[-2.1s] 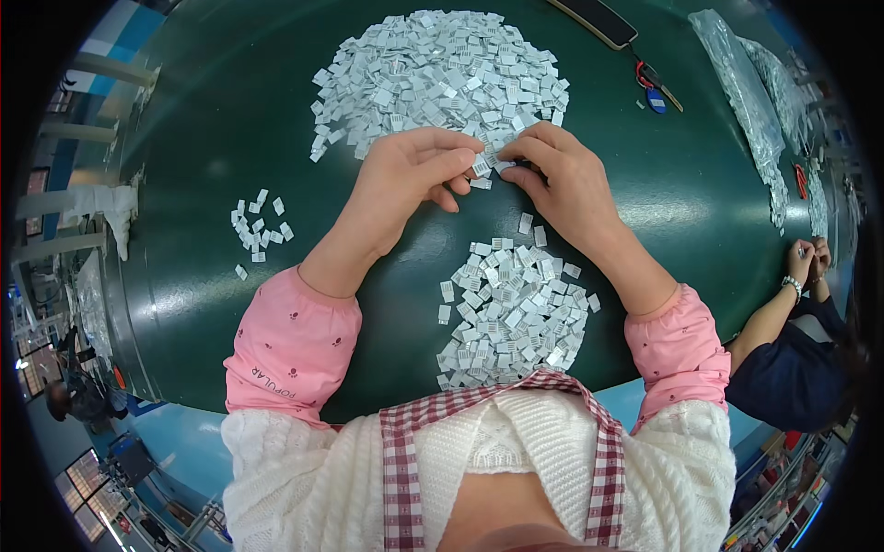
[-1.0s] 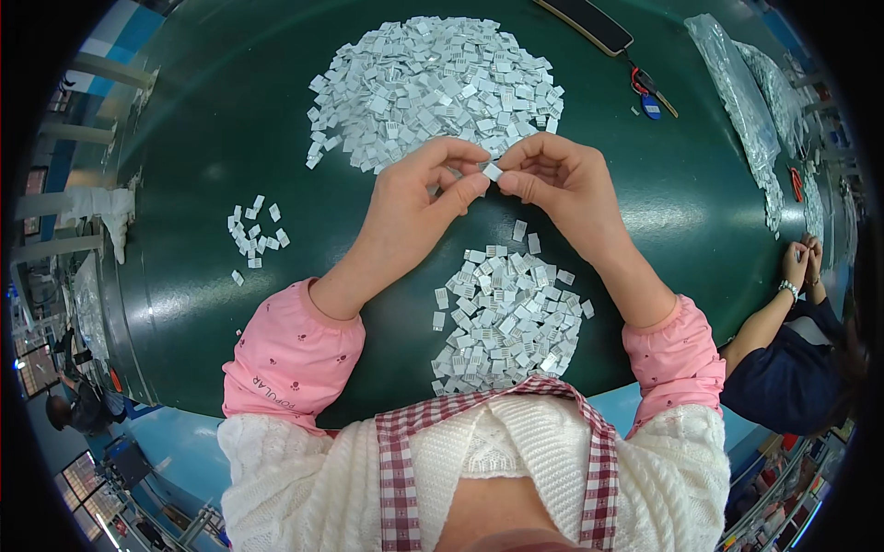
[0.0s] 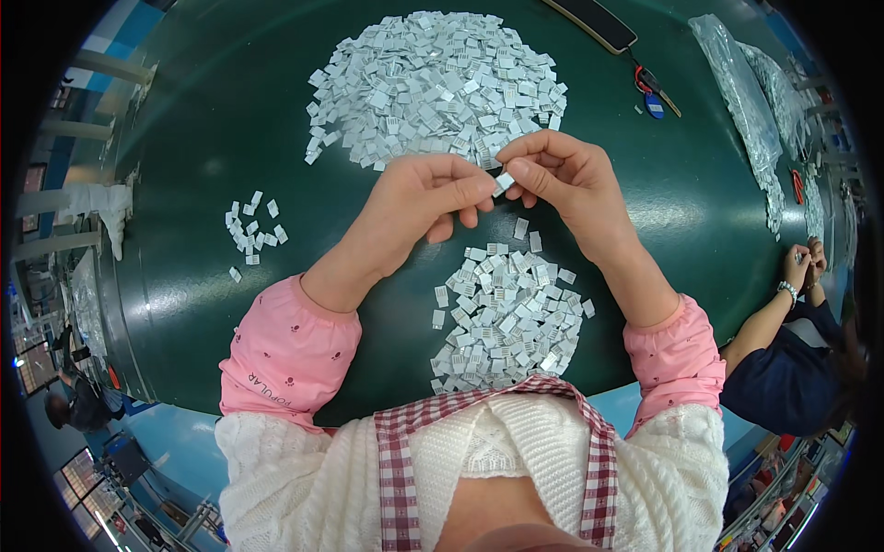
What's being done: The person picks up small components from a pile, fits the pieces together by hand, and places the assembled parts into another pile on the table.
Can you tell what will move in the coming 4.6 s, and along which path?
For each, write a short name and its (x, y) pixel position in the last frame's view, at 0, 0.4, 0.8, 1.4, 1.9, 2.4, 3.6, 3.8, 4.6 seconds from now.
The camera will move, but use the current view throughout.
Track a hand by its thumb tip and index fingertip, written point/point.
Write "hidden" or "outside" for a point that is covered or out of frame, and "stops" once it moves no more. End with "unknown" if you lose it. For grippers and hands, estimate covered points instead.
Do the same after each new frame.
small white plastic component: (503, 182) (491, 167) (492, 171) (509, 186) (516, 169) hidden hidden hidden hidden
small white plastic component: hidden hidden hidden (475, 186) (476, 187) (478, 191) (459, 156) (349, 187) (306, 205)
left hand: (484, 189)/(490, 193) (475, 173)/(485, 180) (476, 173)/(490, 186) (459, 164)/(466, 164) (459, 197)/(466, 186) (462, 192)/(461, 187) (460, 174)/(470, 151) (365, 172)/(369, 163) (473, 182)/(479, 174)
right hand: (508, 170)/(499, 161) (505, 180)/(502, 156) (493, 193)/(490, 162) (513, 199)/(509, 169) (515, 193)/(517, 168) unknown

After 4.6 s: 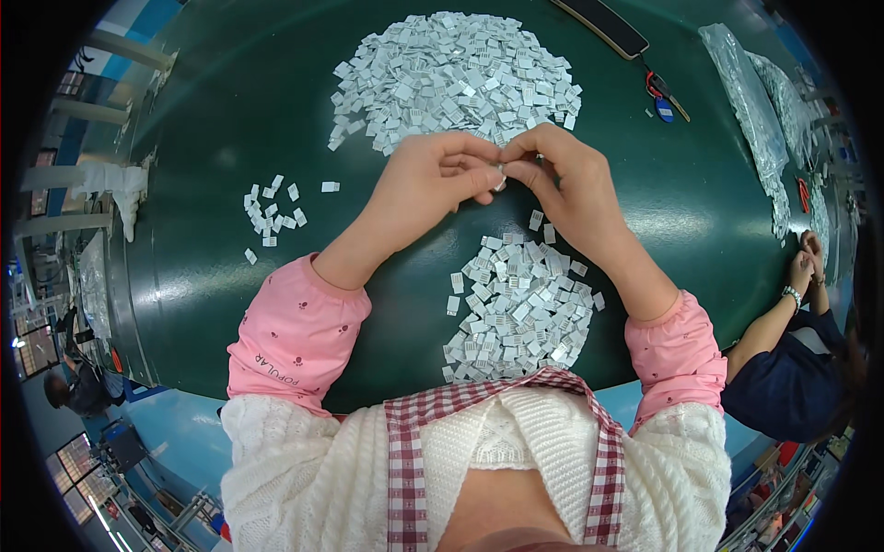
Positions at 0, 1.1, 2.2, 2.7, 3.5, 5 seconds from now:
left hand: (492, 174)/(497, 168) (487, 157)/(494, 162) (430, 165)/(440, 155) (489, 176)/(495, 180) (493, 168)/(498, 184) (448, 179)/(448, 172)
right hand: (512, 177)/(509, 164) (506, 183)/(503, 164) (513, 227)/(501, 210) (516, 182)/(502, 159) (507, 185)/(500, 163) (507, 204)/(501, 194)

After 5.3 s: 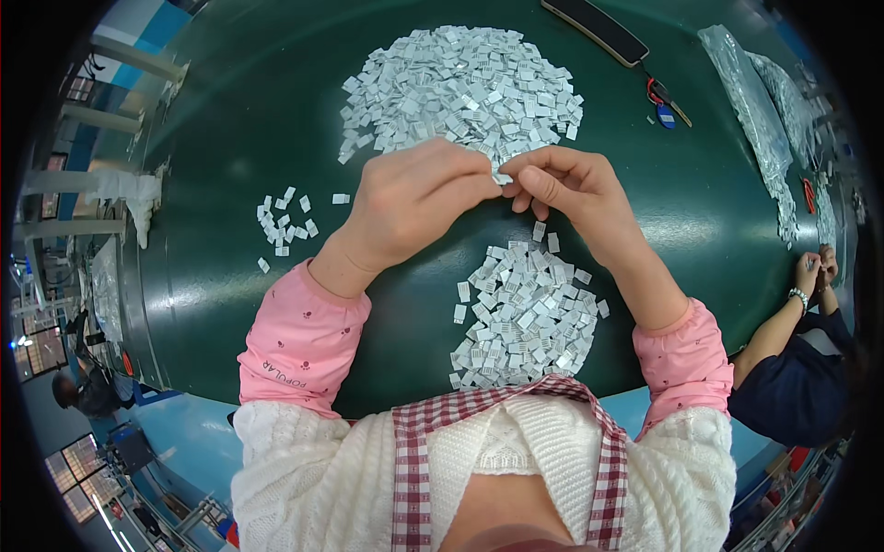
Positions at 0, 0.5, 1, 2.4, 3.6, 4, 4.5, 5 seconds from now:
small white plastic component: hidden hidden hidden hidden (498, 189) (492, 215) hidden hidden
left hand: (479, 184)/(484, 185) (494, 185)/(498, 172) (495, 177)/(496, 160) (402, 182)/(401, 171) (489, 183)/(500, 167) (491, 207)/(504, 188) (458, 189)/(467, 170) (473, 179)/(477, 161)
right hand: (516, 187)/(507, 182) (525, 186)/(513, 174) (511, 197)/(508, 176) (519, 274)/(506, 249) (514, 197)/(511, 188) (535, 168)/(530, 164) (530, 172)/(528, 163) (525, 166)/(523, 155)

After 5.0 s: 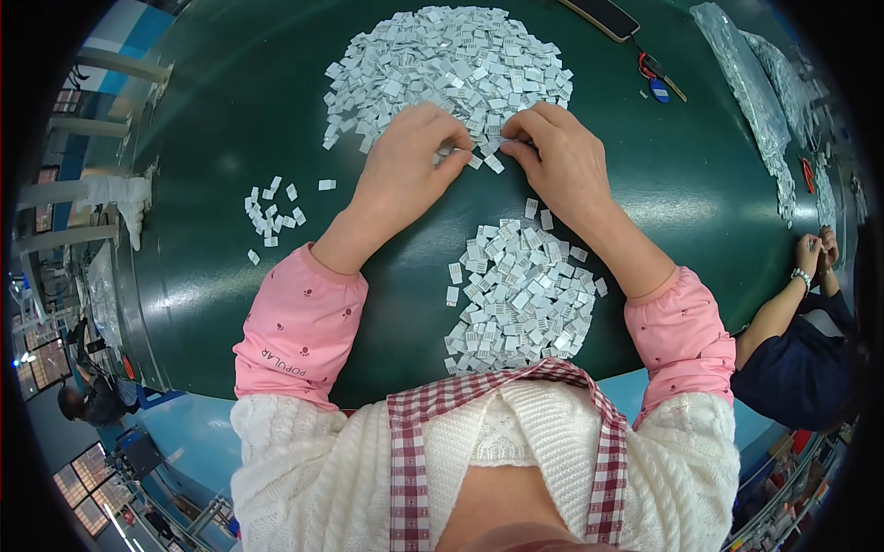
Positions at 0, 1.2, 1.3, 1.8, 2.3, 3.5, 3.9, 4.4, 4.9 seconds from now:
small white plastic component: hidden (491, 140) (492, 142) (487, 140) (494, 151) hidden (513, 181) hidden hidden
left hand: (461, 159)/(465, 140) (487, 161)/(486, 137) (488, 160)/(487, 135) (490, 163)/(488, 127) (490, 173)/(493, 140) unknown
right hand: (515, 144)/(512, 133) (503, 149)/(491, 143) (503, 152)/(489, 147) (510, 140)/(496, 137) (505, 154)/(498, 149) unknown

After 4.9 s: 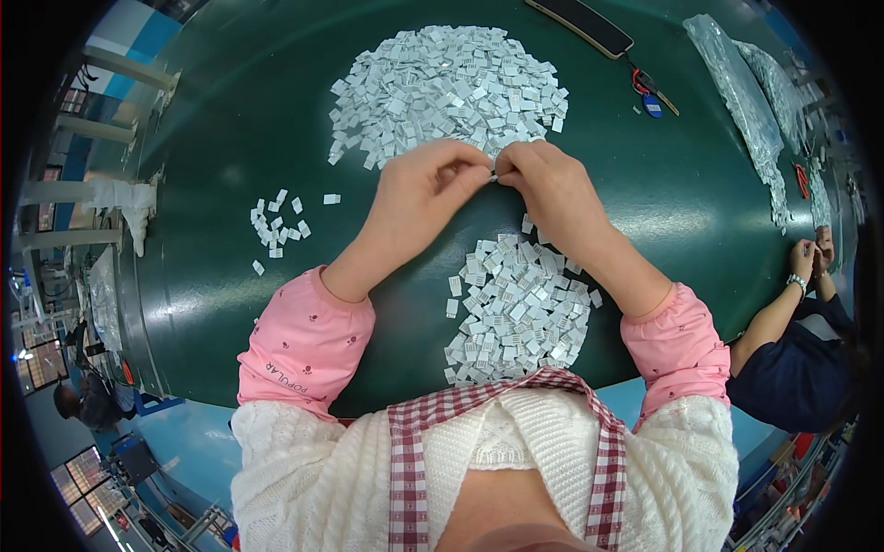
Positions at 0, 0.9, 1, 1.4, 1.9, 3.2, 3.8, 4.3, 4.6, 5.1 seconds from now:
left hand: (489, 194)/(492, 186) (475, 174)/(480, 187) (476, 174)/(479, 188) (477, 175)/(482, 187) (429, 125)/(438, 118) (464, 160)/(469, 154) (482, 186)/(485, 192) (476, 170)/(481, 192) (471, 167)/(475, 186) (462, 185)/(461, 176)
right hand: (510, 180)/(510, 172) (497, 199)/(493, 173) (496, 200)/(493, 175) (497, 204)/(496, 179) (516, 194)/(511, 176) (497, 193)/(496, 180) (499, 183)/(496, 172) unknown

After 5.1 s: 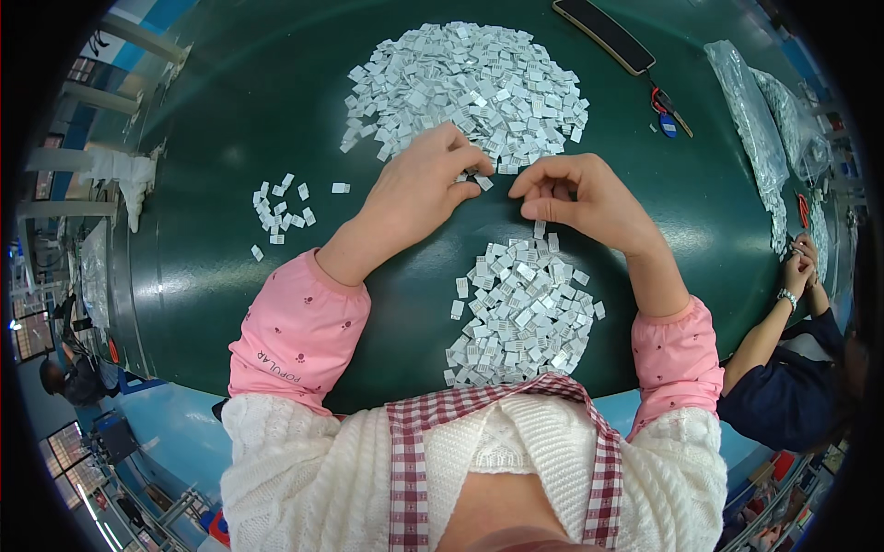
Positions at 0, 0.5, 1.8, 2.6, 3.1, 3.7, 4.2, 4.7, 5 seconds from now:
small white plastic component: (483, 181) (495, 176) (501, 185) hidden hidden hidden hidden hidden hidden
small white plastic component: hidden hidden hidden (548, 158) (521, 163) (515, 177) (517, 183) (519, 197) hidden
left hand: (475, 185)/(475, 176) (473, 186)/(480, 176) (492, 178)/(497, 165) (516, 246)/(527, 238) (502, 170)/(517, 163) (502, 181)/(506, 188) (505, 182)/(510, 199) (508, 200)/(508, 211) (508, 250)/(507, 245)
right hand: (526, 227)/(517, 212) (514, 198)/(508, 186) (509, 202)/(509, 196) (560, 164)/(557, 150) (537, 176)/(534, 170) (534, 177)/(523, 163) (528, 177)/(519, 170) (553, 153)/(545, 145) (580, 148)/(579, 140)

